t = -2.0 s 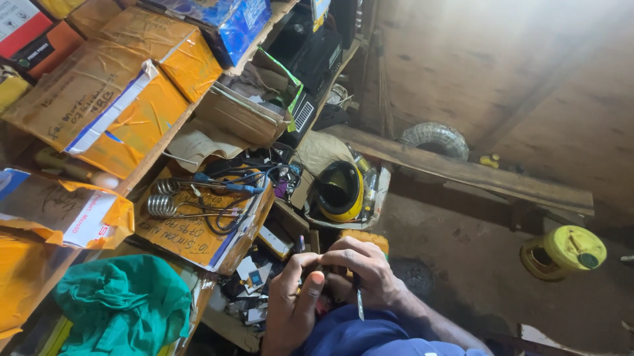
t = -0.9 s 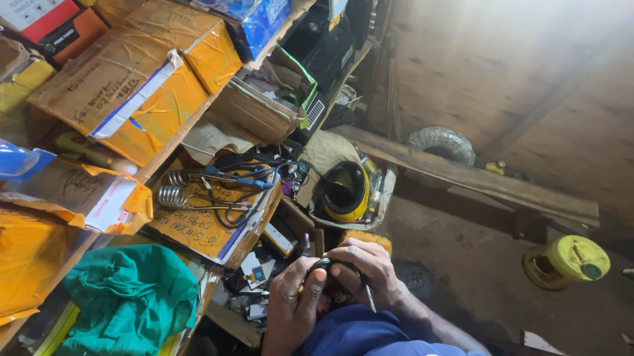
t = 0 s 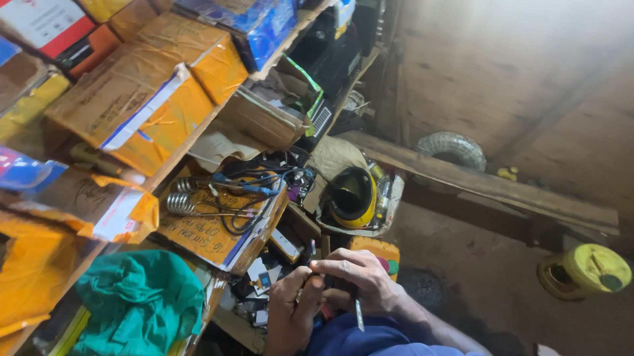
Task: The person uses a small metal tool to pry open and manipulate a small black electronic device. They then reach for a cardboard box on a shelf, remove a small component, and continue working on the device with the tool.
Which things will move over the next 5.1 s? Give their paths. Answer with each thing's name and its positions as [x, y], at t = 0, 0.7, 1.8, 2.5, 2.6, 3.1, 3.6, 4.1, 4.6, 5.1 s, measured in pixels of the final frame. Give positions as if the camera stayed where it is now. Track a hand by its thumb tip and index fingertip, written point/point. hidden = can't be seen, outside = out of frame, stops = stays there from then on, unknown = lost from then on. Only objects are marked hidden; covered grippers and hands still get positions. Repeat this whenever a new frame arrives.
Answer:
metal tweezers: [359, 310] [381, 305] hidden hidden hidden hidden hidden hidden hidden hidden
small black electronic device: [334, 285] [354, 274] [308, 276] [316, 280] [320, 282] [344, 291] [368, 300] [361, 262] [374, 268] [359, 271]
left hand: [318, 278]/[326, 285] [329, 279]/[336, 283] [203, 346]/[226, 332] outside outside [233, 355]/outside [260, 342]/[274, 345] [267, 351]/outside [269, 318]/[281, 318] [234, 329]/[250, 334]
right hand: [322, 297]/[312, 263] [344, 294]/[348, 254] [303, 285]/[298, 265] [313, 287]/[314, 279] [320, 292]/[317, 279] [341, 303]/[338, 291] [366, 308]/[360, 300] [358, 268]/[351, 261] [371, 279]/[363, 268] [359, 279]/[351, 269]

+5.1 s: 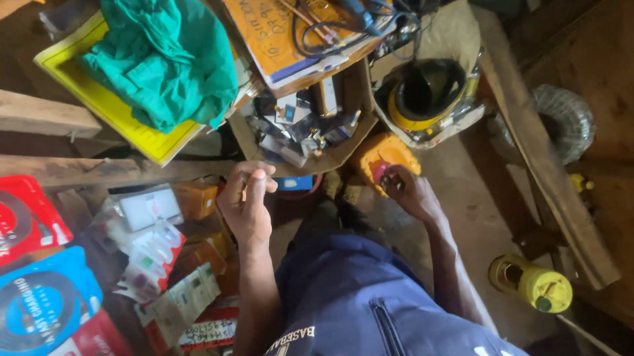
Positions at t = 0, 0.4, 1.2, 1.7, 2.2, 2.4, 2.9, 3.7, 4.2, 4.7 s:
metal tweezers: hidden hidden [416, 177] [404, 193] [405, 186] [405, 184] [405, 178] [443, 186] [512, 223] [521, 265]
small black electronic device: [393, 182] [382, 170] [391, 176] [384, 186] [404, 191] [396, 175] [398, 174] hidden hidden hidden
left hand: [260, 169]/[273, 183] [239, 148]/[252, 150] [377, 181]/[377, 176] [383, 192]/[373, 190] [305, 126]/[309, 132] [304, 126]/[309, 134] [289, 121]/[295, 128] [337, 124]/[341, 126] [391, 174]/[393, 180] [449, 209]/[462, 210]
right hand: [387, 189]/[387, 174] [373, 177]/[374, 160] [395, 182]/[399, 168] [381, 202]/[383, 181] [404, 199]/[402, 179] [389, 187]/[397, 161] [388, 180]/[391, 166] [433, 188]/[434, 180] [500, 220]/[487, 208] [506, 271]/[515, 240]

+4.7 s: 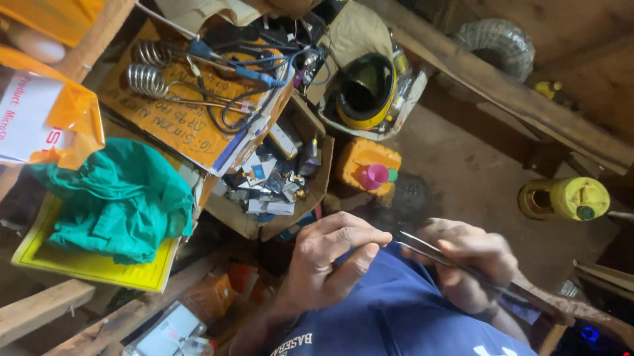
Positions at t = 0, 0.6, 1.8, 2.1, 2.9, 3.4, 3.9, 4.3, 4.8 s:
metal tweezers: [458, 265] [442, 271] [434, 283] [435, 282] [440, 287] [438, 283] [435, 285] stops
left hand: [374, 243]/[388, 236] [375, 251]/[378, 249] [368, 267]/[376, 270] [369, 267]/[377, 269] [374, 270]/[380, 275] [377, 269]/[381, 275] [370, 271]/[373, 275] [368, 267]/[365, 276] [365, 267]/[364, 277]
right hand: [451, 275]/[441, 245] [418, 276]/[413, 258] [414, 285]/[409, 270] [414, 285]/[410, 272] [419, 290]/[417, 276] [416, 287]/[414, 275] [415, 288]/[412, 275] [412, 289]/[409, 278] [409, 288]/[405, 281]

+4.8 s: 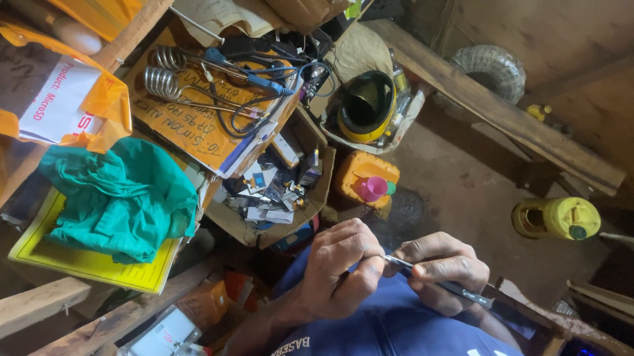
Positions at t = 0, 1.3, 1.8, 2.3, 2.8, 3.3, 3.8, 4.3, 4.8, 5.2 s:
right hand: [418, 282]/[415, 274] [422, 282]/[420, 278] [425, 288]/[423, 278] [421, 280]/[420, 272] [420, 276]/[420, 267] [412, 270]/[413, 262] [417, 272]/[416, 261] stops

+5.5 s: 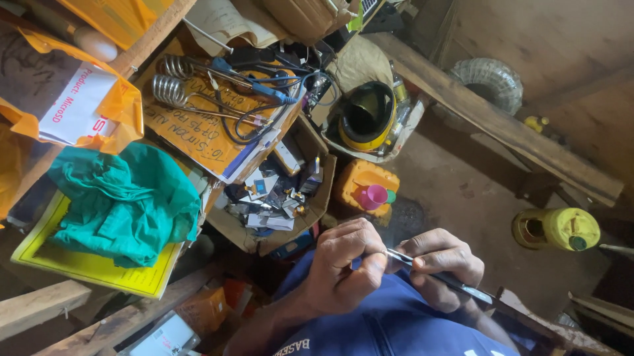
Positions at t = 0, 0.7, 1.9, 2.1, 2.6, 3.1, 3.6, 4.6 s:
metal tweezers: [440, 276] [441, 276] [499, 265] [456, 277] [423, 286] [417, 298] [455, 289] [425, 281]
left hand: [380, 255]/[379, 264] [380, 257]/[380, 268] [388, 246]/[401, 235] [392, 247]/[402, 225] [394, 255]/[396, 228] [395, 258]/[398, 236] [412, 256]/[415, 230] [419, 244]/[417, 225]
right hand: [418, 276]/[415, 268] [419, 279]/[419, 266] [472, 226]/[446, 235] [404, 248]/[434, 243] [396, 246]/[414, 238] [406, 255]/[405, 254] [413, 248]/[424, 237] [426, 242]/[420, 227]

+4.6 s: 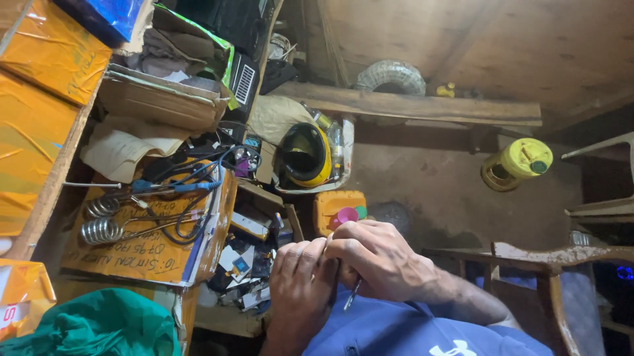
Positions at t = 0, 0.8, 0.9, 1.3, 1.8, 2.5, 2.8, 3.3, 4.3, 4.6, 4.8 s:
metal tweezers: [354, 292] [369, 283] [370, 285] [370, 293] [352, 299] [373, 298] [373, 290] [356, 295] [346, 305] [366, 288] [366, 288]
left hand: [334, 263]/[331, 245] [330, 267]/[331, 245] [331, 270]/[331, 246] [333, 262]/[331, 246] [331, 267]/[332, 256] [334, 274]/[336, 246] [336, 281]/[331, 251] [330, 268]/[326, 243] [330, 277]/[331, 250] stops
right hand: [342, 256]/[327, 248] [334, 260]/[331, 244] [335, 258]/[331, 246] [341, 258]/[331, 250] [339, 265]/[326, 256] [345, 268]/[337, 262] [335, 265]/[331, 254] [335, 260]/[321, 252] [336, 265]/[322, 263] [328, 265]/[328, 253] [328, 265]/[324, 250]

